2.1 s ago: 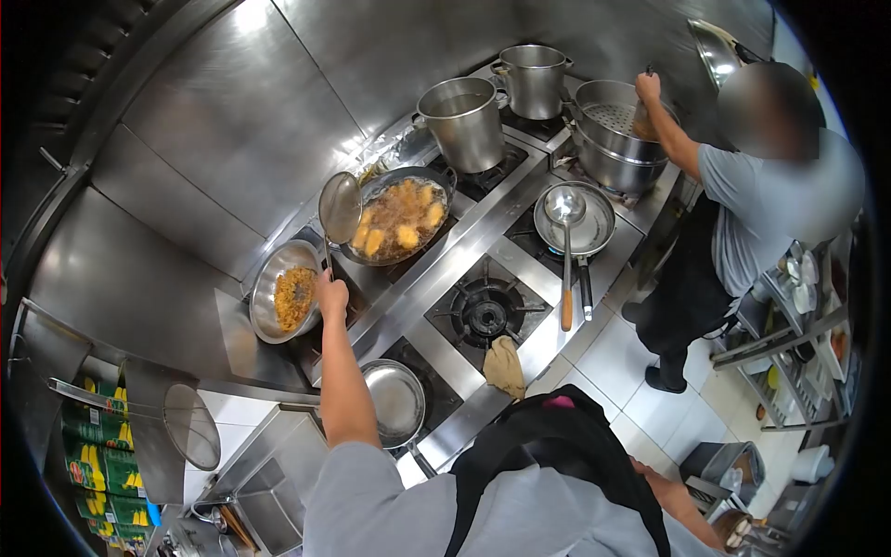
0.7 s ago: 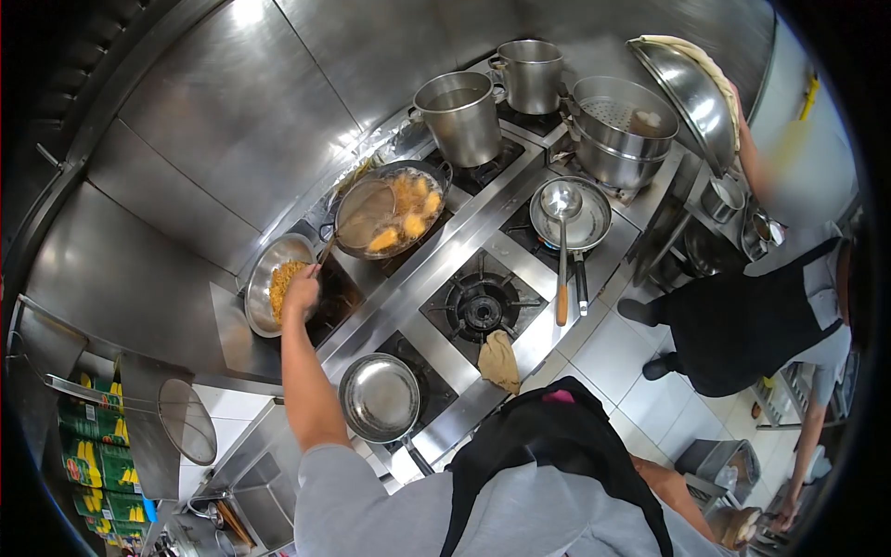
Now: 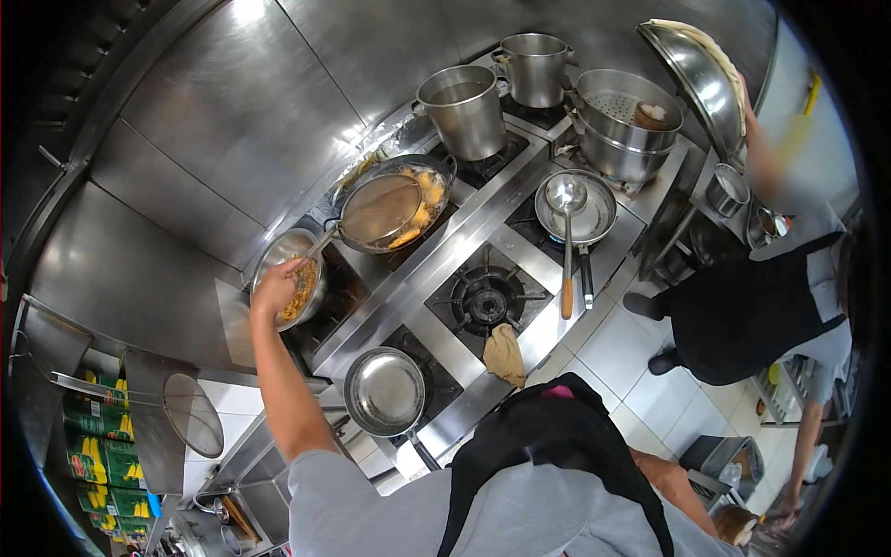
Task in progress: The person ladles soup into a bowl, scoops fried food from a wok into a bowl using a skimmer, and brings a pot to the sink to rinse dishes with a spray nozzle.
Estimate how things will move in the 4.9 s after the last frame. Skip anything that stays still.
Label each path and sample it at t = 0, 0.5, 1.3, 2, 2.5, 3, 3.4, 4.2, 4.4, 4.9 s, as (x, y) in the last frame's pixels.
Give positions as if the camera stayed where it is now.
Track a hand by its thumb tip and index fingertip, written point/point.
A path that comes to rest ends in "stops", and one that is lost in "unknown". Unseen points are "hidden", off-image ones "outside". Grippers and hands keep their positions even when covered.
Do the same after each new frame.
wire mesh skimmer: (372, 213) (334, 203) (344, 218) (356, 200) (350, 197) (345, 210) (351, 206) (353, 287) hidden hidden
left hand: (292, 282)/(303, 261) (334, 260)/(327, 249) (346, 263)/(349, 260) (327, 238)/(328, 228) (306, 206)/(302, 212) (288, 246)/(295, 231) (353, 300)/(345, 284) (417, 271)/(450, 261) (633, 336)/(634, 325) (669, 359)/(666, 358)
right hand: (620, 481)/(610, 448) (625, 481)/(616, 450) (635, 482)/(622, 453) (636, 476)/(622, 450) (633, 477)/(619, 454) (632, 479)/(618, 449) (627, 486)/(613, 453) (636, 494)/(643, 468) (632, 469)/(626, 478) (664, 448)/(650, 448)

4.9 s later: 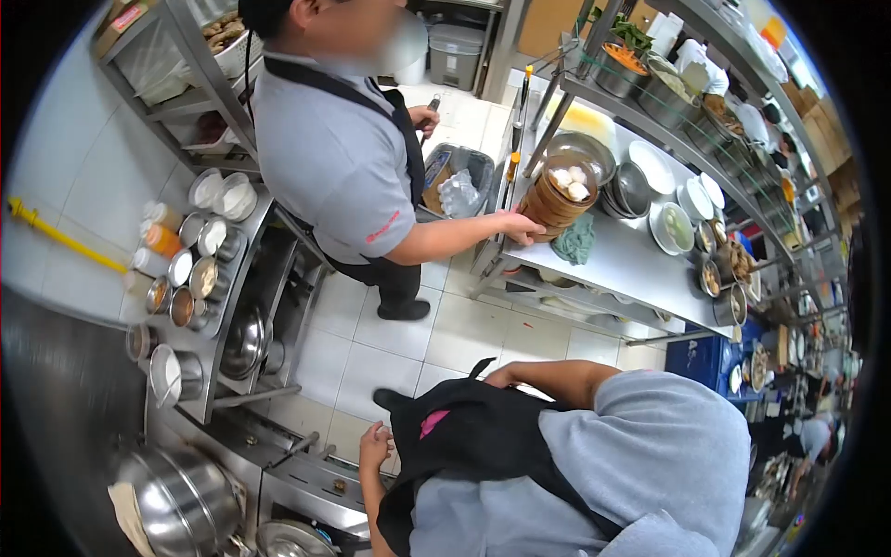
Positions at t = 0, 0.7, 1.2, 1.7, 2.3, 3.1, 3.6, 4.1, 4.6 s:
steel pot with two handles: hidden hidden hidden (322, 333) (363, 182) (420, 78) (443, 28) outside outside
left hand: (385, 430)/(382, 423) (269, 378)/(266, 380) (271, 368)/(275, 363) (310, 359)/(319, 364) (334, 192)/(340, 200) (404, 67)/(406, 71) (429, 17)/(432, 19) outside outside
right hand: (479, 392)/(481, 395) (433, 390)/(437, 399) (422, 384)/(423, 394) (425, 362)/(430, 359) (450, 299)/(448, 302) (454, 182)/(452, 190) (480, 96)/(479, 102) outside outside

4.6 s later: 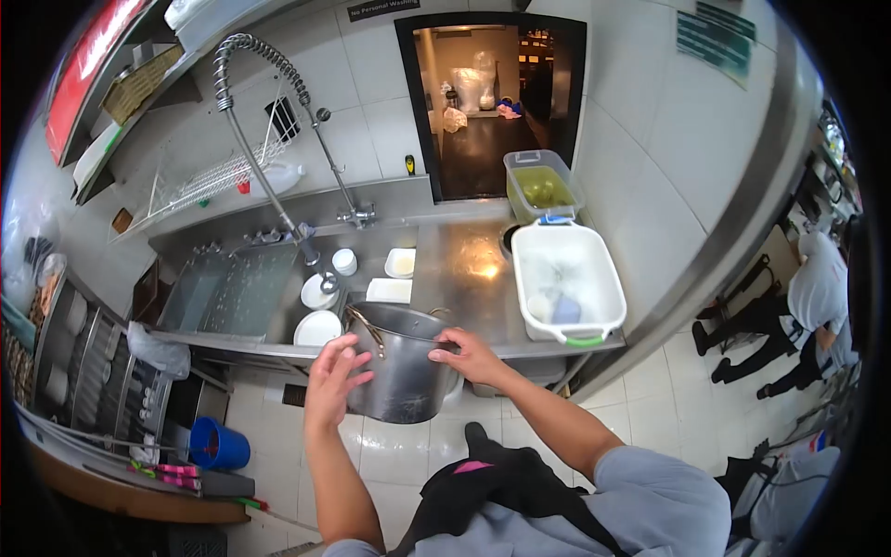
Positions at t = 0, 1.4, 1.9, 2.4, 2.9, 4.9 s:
steel pot with two handles: (398, 361) (447, 268) (458, 272) stops
left hand: (351, 352)/(357, 341) (335, 211)/(336, 208) (337, 234)/(339, 226) (339, 294)/(345, 296) (345, 302)/(349, 305) (346, 307)/(349, 300)
right hand: (433, 354)/(439, 343) (432, 275)/(442, 280) (426, 300)/(434, 293) (423, 298)/(431, 292) (423, 297)/(432, 293) (426, 301)/(439, 297)

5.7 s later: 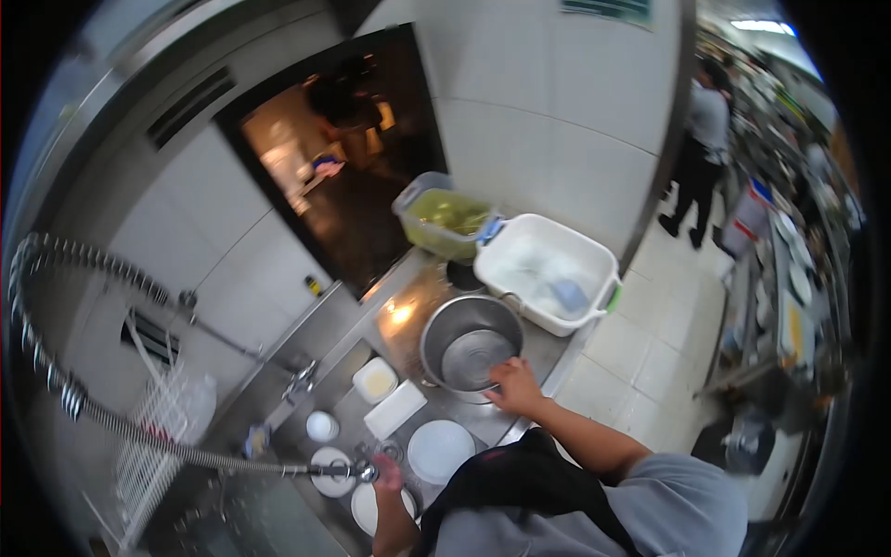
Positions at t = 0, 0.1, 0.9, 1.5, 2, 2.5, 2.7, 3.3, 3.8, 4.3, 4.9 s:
left hand: (369, 464)/(371, 457) (368, 461)/(371, 456) (368, 458)/(374, 453) (370, 458)/(374, 456) (402, 460)/(400, 465) (402, 457)/(391, 447) (381, 453)/(394, 455) (361, 457)/(367, 455) (369, 459)/(373, 459) (362, 459)/(366, 458) (365, 455)/(368, 452)

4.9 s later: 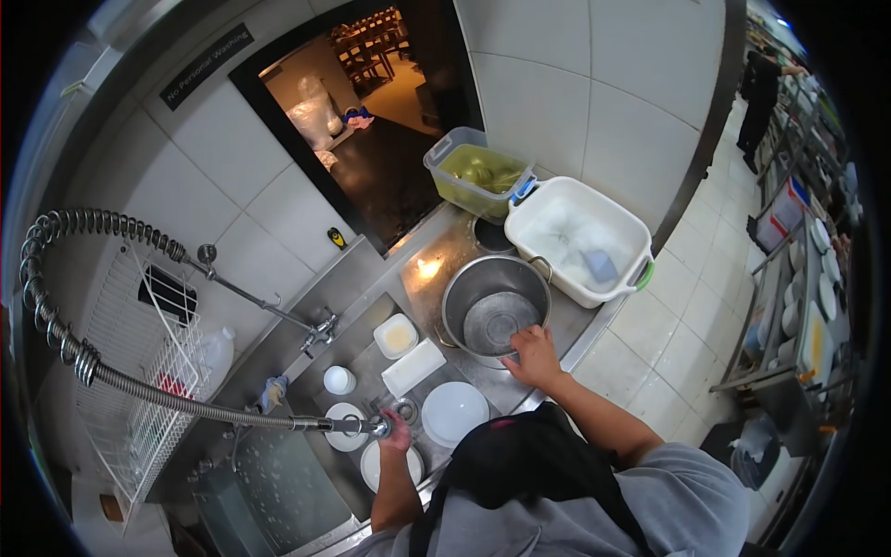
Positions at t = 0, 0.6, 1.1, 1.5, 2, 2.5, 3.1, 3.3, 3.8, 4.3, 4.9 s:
left hand: (377, 413)/(381, 411) (404, 420)/(407, 422) (415, 422)/(411, 428) (415, 420)/(408, 421) (407, 405)/(407, 403) (380, 410)/(400, 400) (380, 410)/(401, 403) (382, 410)/(401, 404) (429, 416)/(426, 418) (427, 404)/(425, 406) (414, 404)/(423, 406)

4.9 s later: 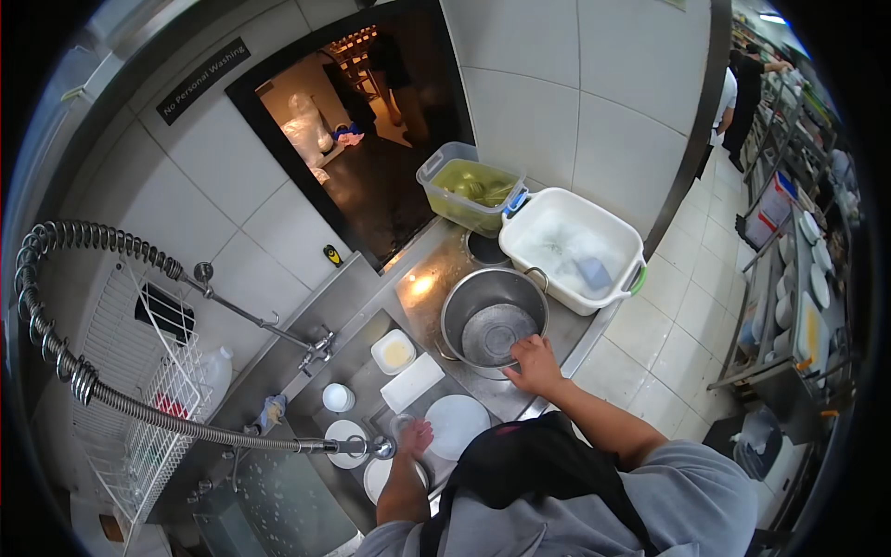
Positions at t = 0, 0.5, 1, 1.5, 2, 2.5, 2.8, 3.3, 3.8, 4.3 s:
spray nozzle on flexible metal hose: (359, 447) (359, 447) (359, 447) (359, 447) (359, 447) (359, 447) (359, 447) (370, 410) (467, 341) (450, 369)
left hand: (415, 418)/(425, 420) (390, 433)/(394, 432) (382, 429)/(387, 428) (387, 434)/(392, 432) (404, 429)/(412, 434) (400, 439)/(407, 442) (317, 455)/(320, 442) (333, 390)/(336, 395) (415, 323)/(416, 328) (420, 345)/(406, 334)
right hand: (507, 372)/(516, 358) (508, 374)/(514, 357) (508, 374)/(515, 357) (509, 373)/(515, 357) (509, 373)/(516, 357) (509, 373)/(516, 357) (508, 373)/(515, 359) (508, 373)/(513, 360) (554, 375)/(558, 360) (629, 490)/(630, 495)

